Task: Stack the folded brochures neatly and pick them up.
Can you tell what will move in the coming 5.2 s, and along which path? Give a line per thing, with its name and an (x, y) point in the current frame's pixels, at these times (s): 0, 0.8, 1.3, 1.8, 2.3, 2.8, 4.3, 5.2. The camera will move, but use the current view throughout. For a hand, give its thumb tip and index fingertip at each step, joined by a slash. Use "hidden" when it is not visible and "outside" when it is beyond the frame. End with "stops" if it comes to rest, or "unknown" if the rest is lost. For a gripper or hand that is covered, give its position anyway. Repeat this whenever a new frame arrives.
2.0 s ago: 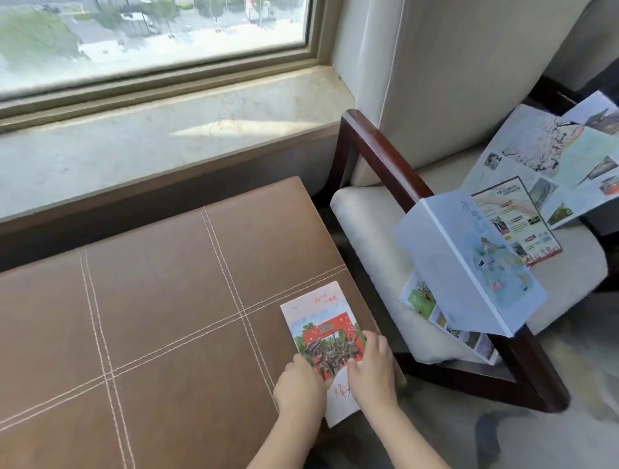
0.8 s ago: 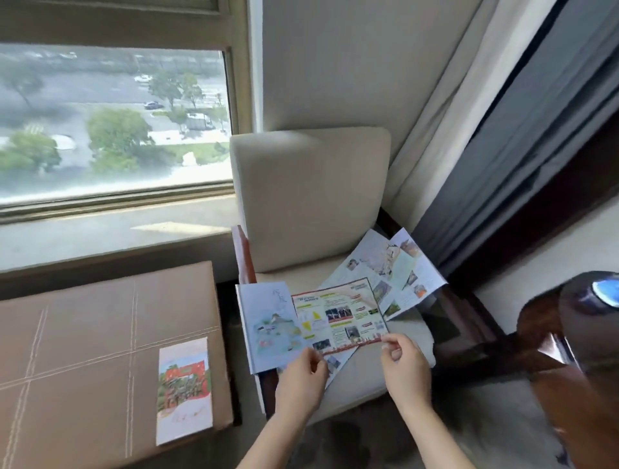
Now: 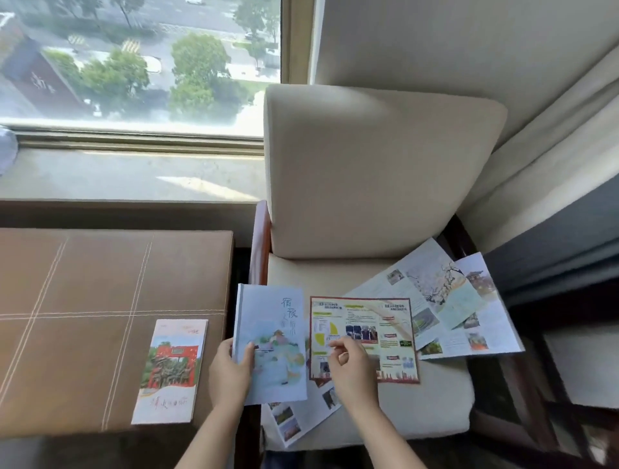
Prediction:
pale blue illustrated booklet: (272, 343) (341, 308) (309, 297) (288, 295) stops
red fire safety leaflet: (364, 339) (364, 339) (364, 339) (365, 335) (380, 338) (372, 356) (313, 289) (313, 292)
brochure with white blossom cover: (416, 293) (416, 293) (416, 293) (416, 293) (416, 293) (416, 293) (416, 293) (381, 362)
left hand: (252, 342)/(245, 346) (326, 310)/(319, 310) (297, 304)/(287, 295) (331, 346)/(315, 339) (342, 361)/(336, 359) (370, 385)/(362, 365) (341, 399)/(330, 364) (343, 378)/(345, 359)
right hand: (334, 349)/(328, 344) (354, 313)/(355, 302) (327, 304)/(326, 295) (405, 352)/(415, 345) (421, 355)/(423, 352) (373, 386)/(376, 374) (323, 296)/(328, 289) (474, 384)/(495, 354)

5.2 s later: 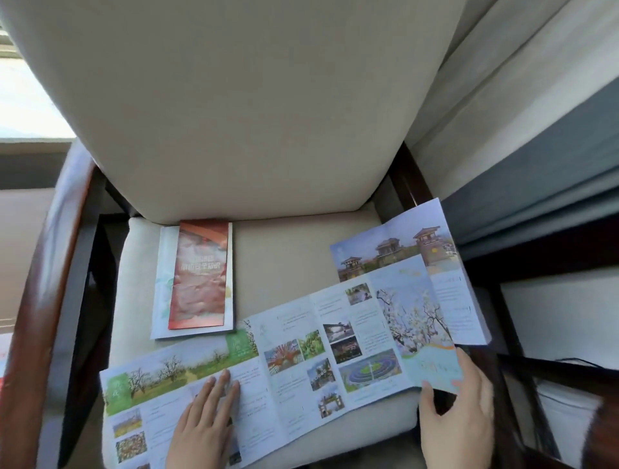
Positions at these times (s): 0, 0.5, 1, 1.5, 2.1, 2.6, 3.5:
brochure with white blossom cover: (300, 366) (296, 365) (289, 372) (298, 369) (282, 369) (315, 403) (276, 395)
left hand: (230, 408)/(241, 373) (232, 429)/(237, 384) (259, 412)/(258, 391) (282, 356)/(275, 371) (272, 378)/(249, 365) (287, 419)/(283, 392) (251, 380)/(254, 381)
right hand: (421, 391)/(452, 350) (421, 375)/(425, 372) unknown

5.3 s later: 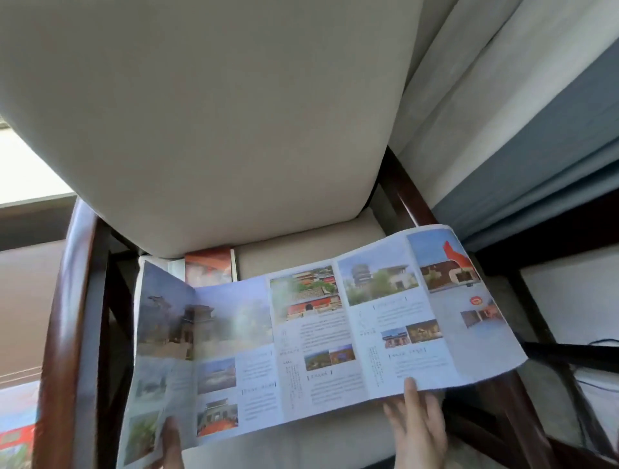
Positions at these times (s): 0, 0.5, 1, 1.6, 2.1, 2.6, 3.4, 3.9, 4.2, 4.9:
red fire safety leaflet: (209, 268) (209, 268) (209, 268) (209, 268) (209, 268) (209, 268) (209, 268) (209, 268) (209, 268) (237, 280)
brochure with white blossom cover: hidden (261, 299) (261, 299) (261, 299) (261, 299) (261, 299) (261, 299) (261, 300) (241, 291) hidden
brochure with horse statue cover: (314, 338) (298, 349) (284, 358) (295, 357) (284, 364) (298, 372) (306, 390) (292, 357) (286, 356) (214, 308)

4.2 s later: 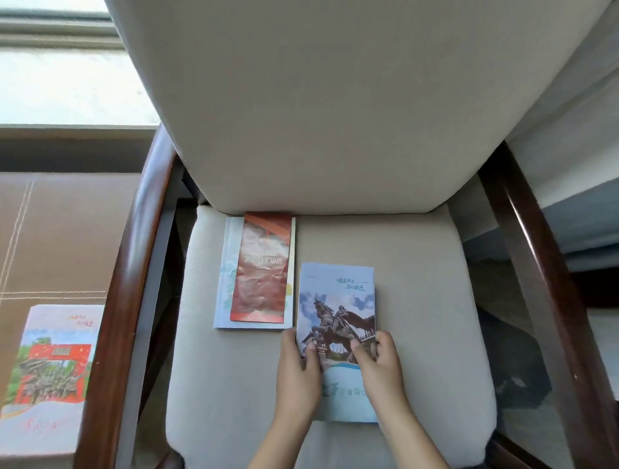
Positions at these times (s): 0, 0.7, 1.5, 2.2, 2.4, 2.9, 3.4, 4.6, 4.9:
brochure bundle with red arch cover: (50, 377) (50, 377) (50, 377) (50, 377) (50, 377) (50, 377) (50, 377) outside hidden
pale blue illustrated booklet: (227, 273) (227, 273) (352, 294) outside outside (59, 344) (79, 338) hidden hidden
red fire safety leaflet: (262, 268) (295, 275) (328, 283) hidden outside outside outside hidden hidden
brochure with horse statue cover: (337, 342) (264, 273) (320, 323) outside outside (48, 370) (57, 367) outside outside
left hand: (310, 341)/(313, 337) (242, 283)/(222, 268) (303, 327)/(289, 319) outside outside (21, 391)/(12, 357) (35, 359)/(38, 365) outside outside
right hand: (352, 342)/(357, 340) (282, 280)/(308, 260) (330, 323)/(337, 314) outside outside (54, 372)/(84, 366) (61, 367)/(106, 362) outside outside

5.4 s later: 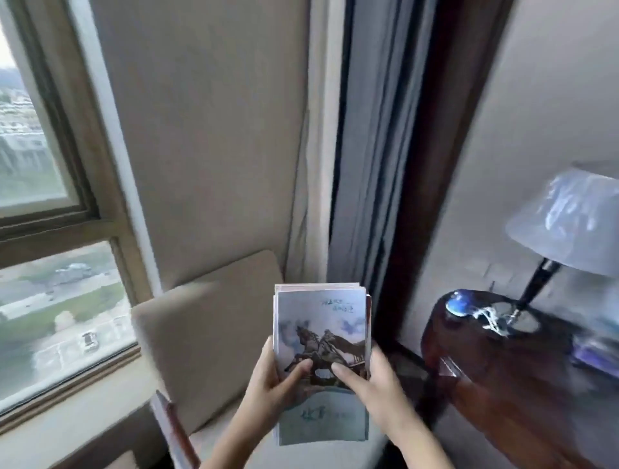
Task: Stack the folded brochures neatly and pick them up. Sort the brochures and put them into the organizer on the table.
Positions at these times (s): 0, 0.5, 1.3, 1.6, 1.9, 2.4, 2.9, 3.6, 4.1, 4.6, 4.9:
red fire safety leaflet: (368, 314) outside outside outside outside outside outside outside outside outside outside
brochure with horse statue cover: (322, 366) outside outside outside outside outside outside outside outside outside outside
left hand: (305, 369)/(299, 339) outside outside outside outside outside outside outside outside outside outside
right hand: (331, 372)/(338, 341) outside outside outside outside outside outside outside outside outside outside

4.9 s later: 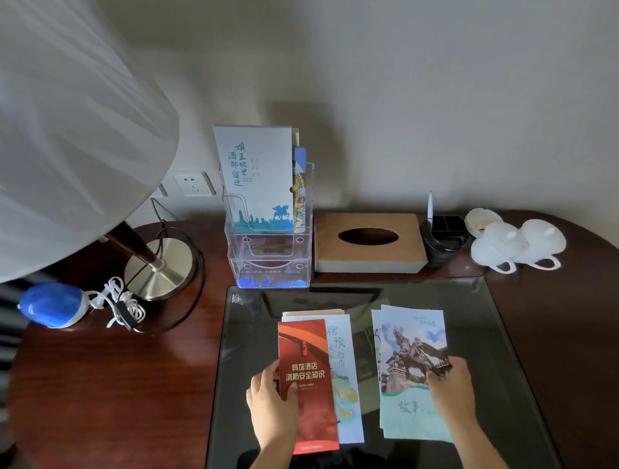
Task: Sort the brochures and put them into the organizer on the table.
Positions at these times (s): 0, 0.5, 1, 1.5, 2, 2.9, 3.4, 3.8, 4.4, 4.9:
pale blue illustrated booklet: (342, 377) (342, 377) (371, 361) (359, 357) (343, 241) (292, 166) (285, 184) (289, 203) (286, 209) (286, 213)
red fire safety leaflet: (308, 385) (310, 385) (326, 377) (312, 366) (291, 253) (250, 169) (246, 191) (253, 212) (253, 216) (249, 217)
brochure with white blossom cover: (377, 353) (374, 338) stops
left hand: (293, 385)/(279, 360) (298, 384)/(284, 363) (320, 381)/(306, 356) (303, 370)/(304, 347) (272, 259)/(269, 241) (214, 169)/(213, 158) (216, 190)/(218, 184) (225, 211)/(226, 205) (227, 209)/(224, 208) (240, 292)/(238, 278)
right hand: (427, 374)/(436, 365) (357, 369)/(367, 354) (339, 368)/(359, 347) (327, 371)/(335, 349) (310, 260)/(317, 240) (269, 173)/(274, 158) (263, 193)/(268, 176) (277, 200)/(289, 183) (292, 208)/(298, 202) (397, 302)/(400, 291)

